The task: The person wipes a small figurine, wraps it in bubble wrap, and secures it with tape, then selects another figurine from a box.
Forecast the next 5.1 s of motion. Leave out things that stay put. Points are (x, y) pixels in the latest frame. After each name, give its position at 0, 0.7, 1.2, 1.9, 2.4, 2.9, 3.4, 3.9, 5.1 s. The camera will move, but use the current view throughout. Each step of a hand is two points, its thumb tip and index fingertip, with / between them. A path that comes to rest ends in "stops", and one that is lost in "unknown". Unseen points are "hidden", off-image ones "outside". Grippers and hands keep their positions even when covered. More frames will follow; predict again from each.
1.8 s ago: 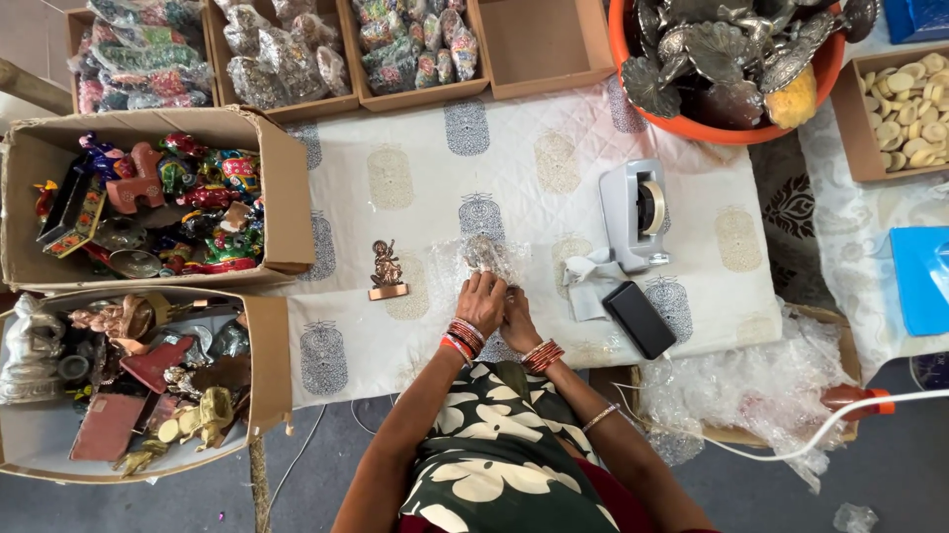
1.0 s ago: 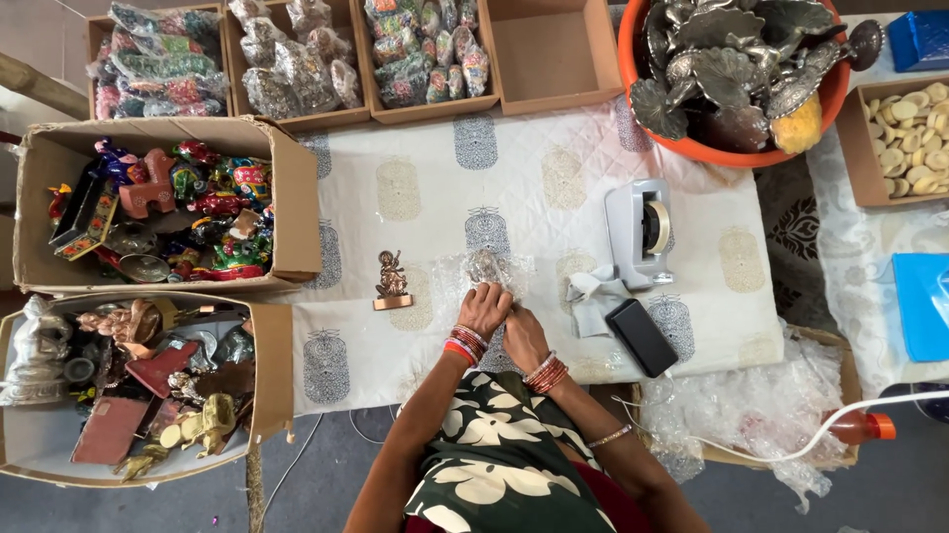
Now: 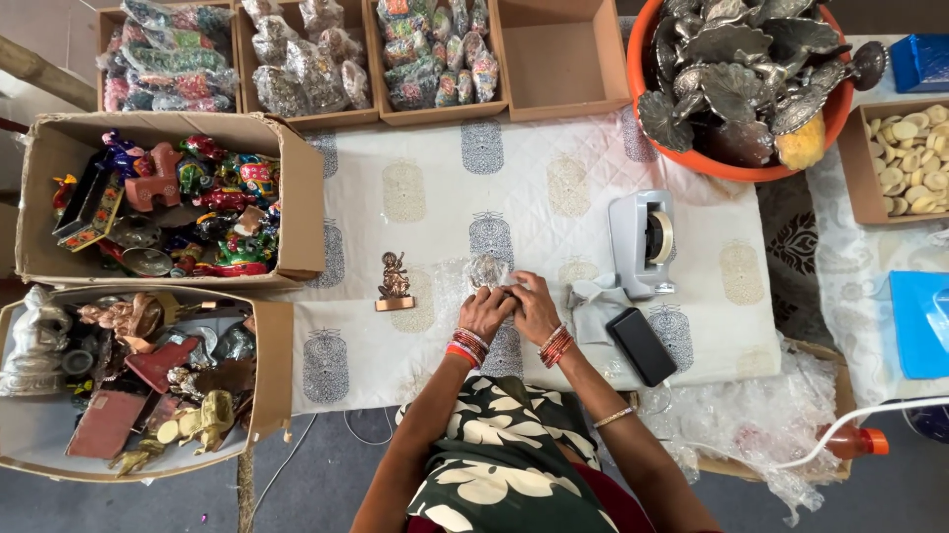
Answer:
small silver figurine: (486, 275) (490, 289) (488, 288) (497, 285) (495, 283) (489, 293) (490, 288) (493, 290) (502, 308)
clear bubble wrap sheet: (474, 283) (477, 290) (476, 290) (496, 285) (495, 283) (485, 296) (489, 289) (492, 291) (500, 307)
left hand: (505, 309)/(513, 299) (465, 271)/(452, 255) (454, 269)/(444, 269) (493, 295)/(501, 289) (494, 309)/(499, 297) (466, 330)/(451, 319) (489, 322)/(490, 320) (486, 338)/(490, 319) (476, 314)/(466, 285)
right hand: (520, 302)/(507, 287) (507, 315)/(501, 298) (516, 316)/(497, 298) (504, 316)/(499, 300) (502, 318)/(501, 286) (502, 318)/(500, 292) (509, 314)/(500, 291) (499, 319)/(500, 291) (512, 300)/(518, 296)

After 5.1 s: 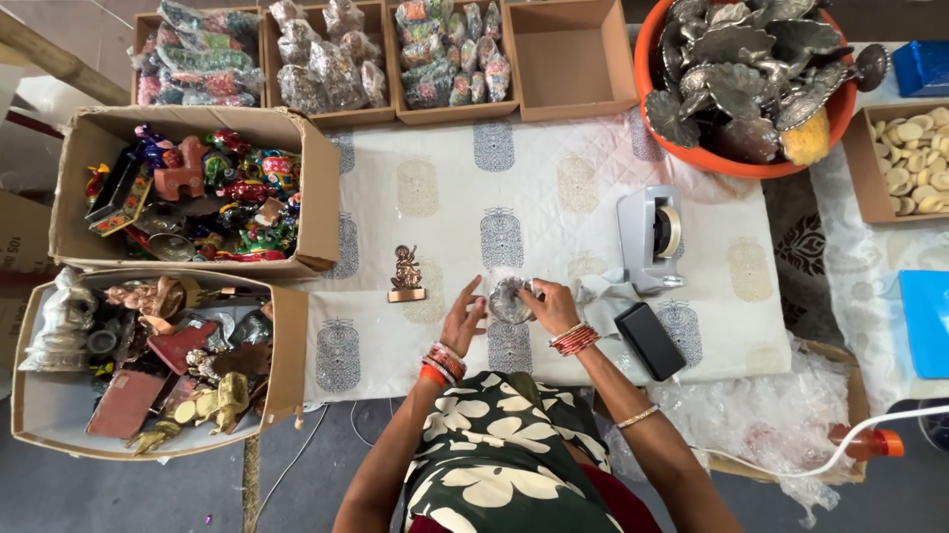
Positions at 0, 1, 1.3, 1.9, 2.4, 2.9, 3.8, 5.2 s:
small silver figurine: (510, 301) (492, 294) (492, 278) (496, 272) (501, 267) (499, 265) (486, 261) (520, 286)
clear bubble wrap sheet: (509, 299) (493, 291) (491, 280) (495, 275) (501, 271) (499, 270) (487, 264) (520, 289)
left hand: (485, 304)/(475, 276) (482, 293)/(469, 273) (501, 285)/(511, 282) (505, 284)/(511, 264) (508, 271)/(516, 265) (504, 264)/(518, 264) (496, 266)/(488, 254) (534, 301)/(528, 278)
right hand: (520, 292)/(526, 289) (510, 302)/(509, 291) (514, 310)/(511, 302) (524, 345)/(553, 298) (525, 321)/(527, 317) (538, 319)/(552, 291) (534, 326)/(544, 333) (546, 308)/(593, 264)

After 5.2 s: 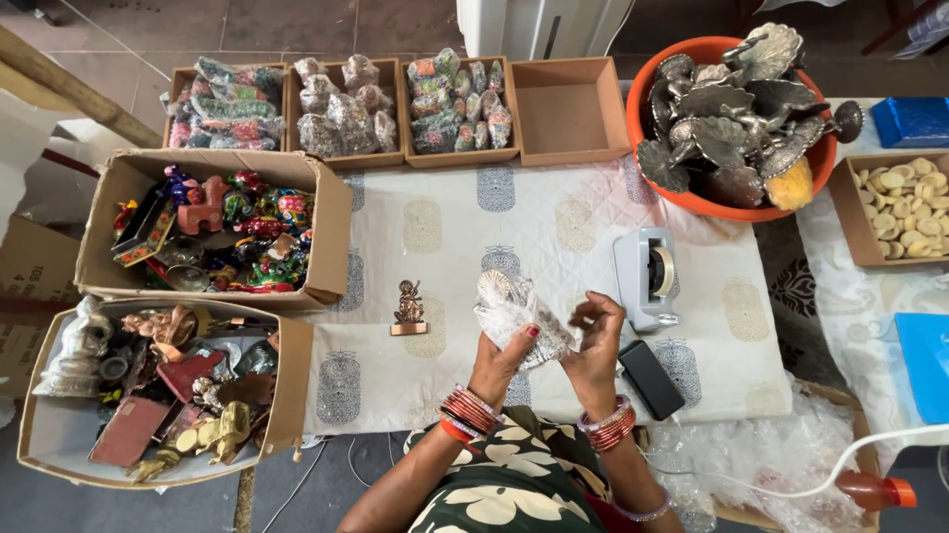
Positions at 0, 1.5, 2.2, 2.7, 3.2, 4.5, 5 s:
small silver figurine: (519, 315) (506, 319) (510, 319) (512, 320) (514, 323) (459, 340) (441, 336)
clear bubble wrap sheet: (519, 318) (506, 319) (510, 319) (512, 320) (514, 323) (459, 340) (441, 336)
left hand: (533, 329)/(527, 308) (530, 340)/(515, 302) (531, 342)/(513, 298) (529, 342)/(517, 305) (532, 350)/(524, 311) (475, 354)/(460, 319) (461, 354)/(440, 312)
right hand: (544, 338)/(588, 296) (538, 330)/(540, 323) (534, 332)/(541, 319) (535, 334)/(542, 324) (549, 343)/(551, 328) (660, 302)/(664, 308) unknown

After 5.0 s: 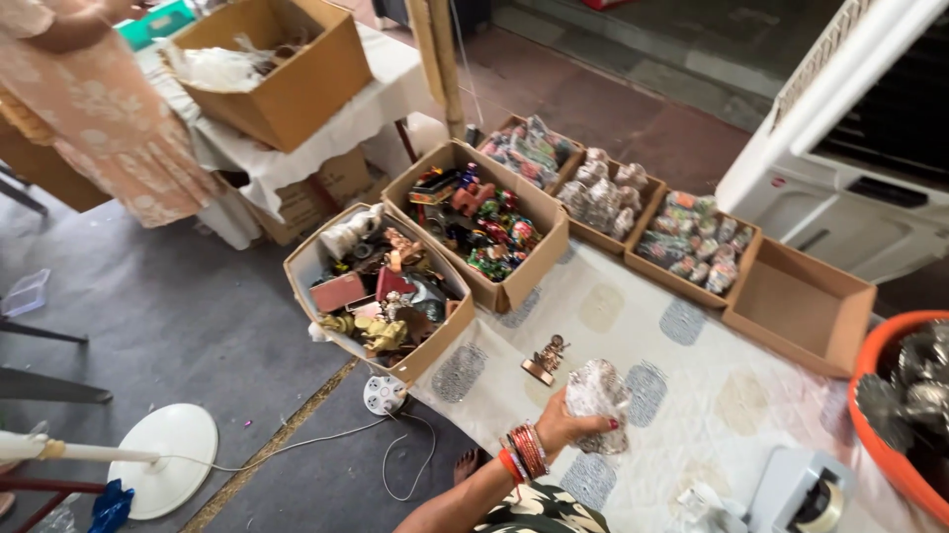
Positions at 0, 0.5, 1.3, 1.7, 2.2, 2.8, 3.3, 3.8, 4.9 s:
small silver figurine: (596, 403) (638, 415) (674, 446) (679, 445) (692, 452) (721, 437) (739, 432) (735, 428) (725, 415)
clear bubble wrap sheet: (596, 403) (638, 415) (671, 443) (676, 442) (691, 451) (719, 438) (736, 433) (733, 429) (725, 415)
left hand: (607, 428)/(604, 384) (643, 438)/(646, 390) (681, 471)/(684, 441) (687, 471)/(687, 440) (702, 475)/(702, 444) (734, 463)/(732, 441) (751, 446)/(739, 436) (752, 458)/(748, 432) (731, 451)/(710, 393)

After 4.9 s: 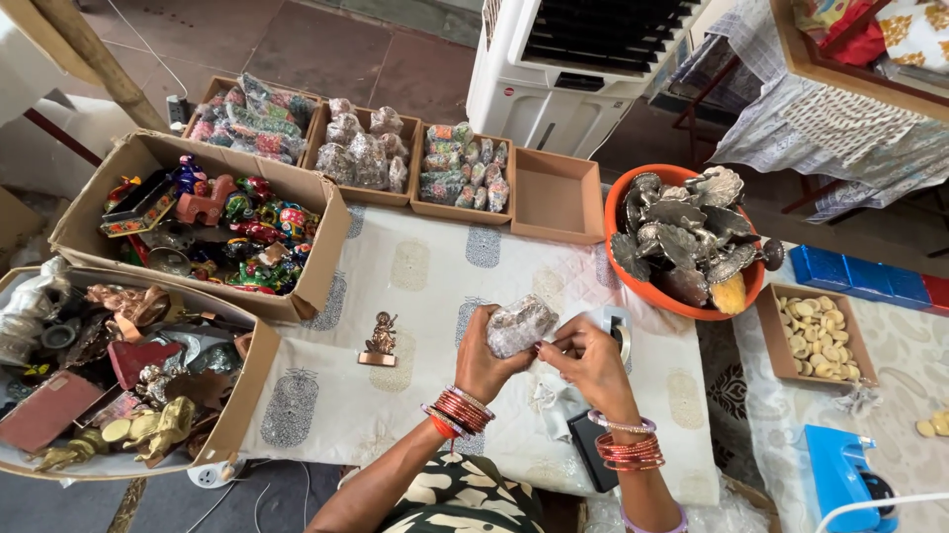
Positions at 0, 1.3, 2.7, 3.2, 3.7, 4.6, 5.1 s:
small silver figurine: (520, 327) (519, 334) (536, 327) (516, 329) (487, 344) (508, 312) (550, 229)
clear bubble wrap sheet: (520, 327) (519, 335) (536, 327) (516, 329) (487, 344) (508, 312) (550, 229)
left hand: (534, 355)/(503, 314) (529, 365)/(524, 328) (526, 350)/(543, 354) (510, 357)/(518, 358) (481, 379)/(468, 357) (502, 344)/(503, 328) (545, 262)/(547, 239)
right hand: (544, 350)/(556, 343) (567, 401)/(578, 342) (531, 355)/(535, 353) (508, 388)/(527, 356) (478, 414)/(497, 397) (513, 348)/(545, 344) (564, 267)/(573, 240)

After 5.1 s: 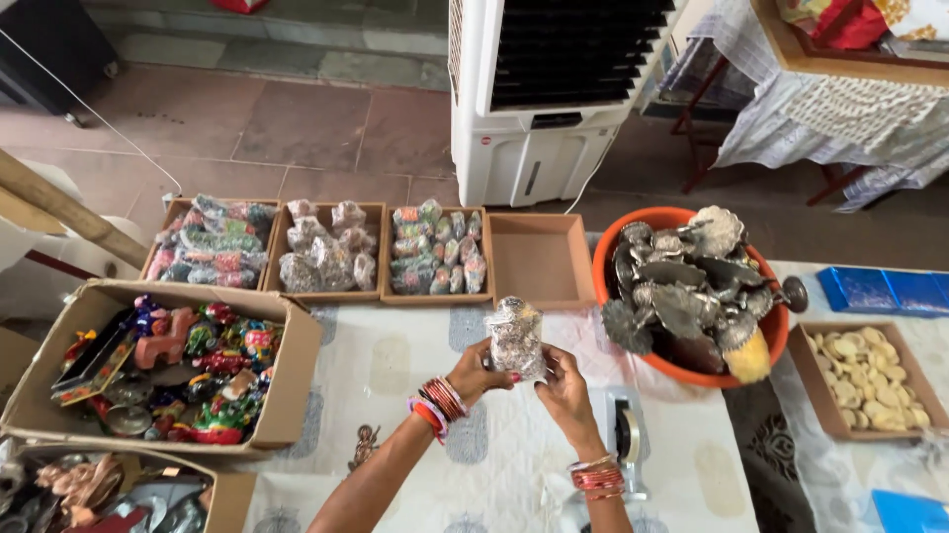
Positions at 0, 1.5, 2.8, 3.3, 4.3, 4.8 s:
small silver figurine: (515, 339) (509, 249) (512, 241) stops
clear bubble wrap sheet: (515, 339) (509, 249) (512, 241) stops
left hand: (514, 378)/(516, 344) (497, 258)/(482, 243) (443, 428)/(457, 407) outside/(423, 511) outside outside
right hand: (536, 383)/(543, 347) (511, 265)/(523, 242) (506, 285)/(539, 261) (435, 523)/(445, 476) outside outside

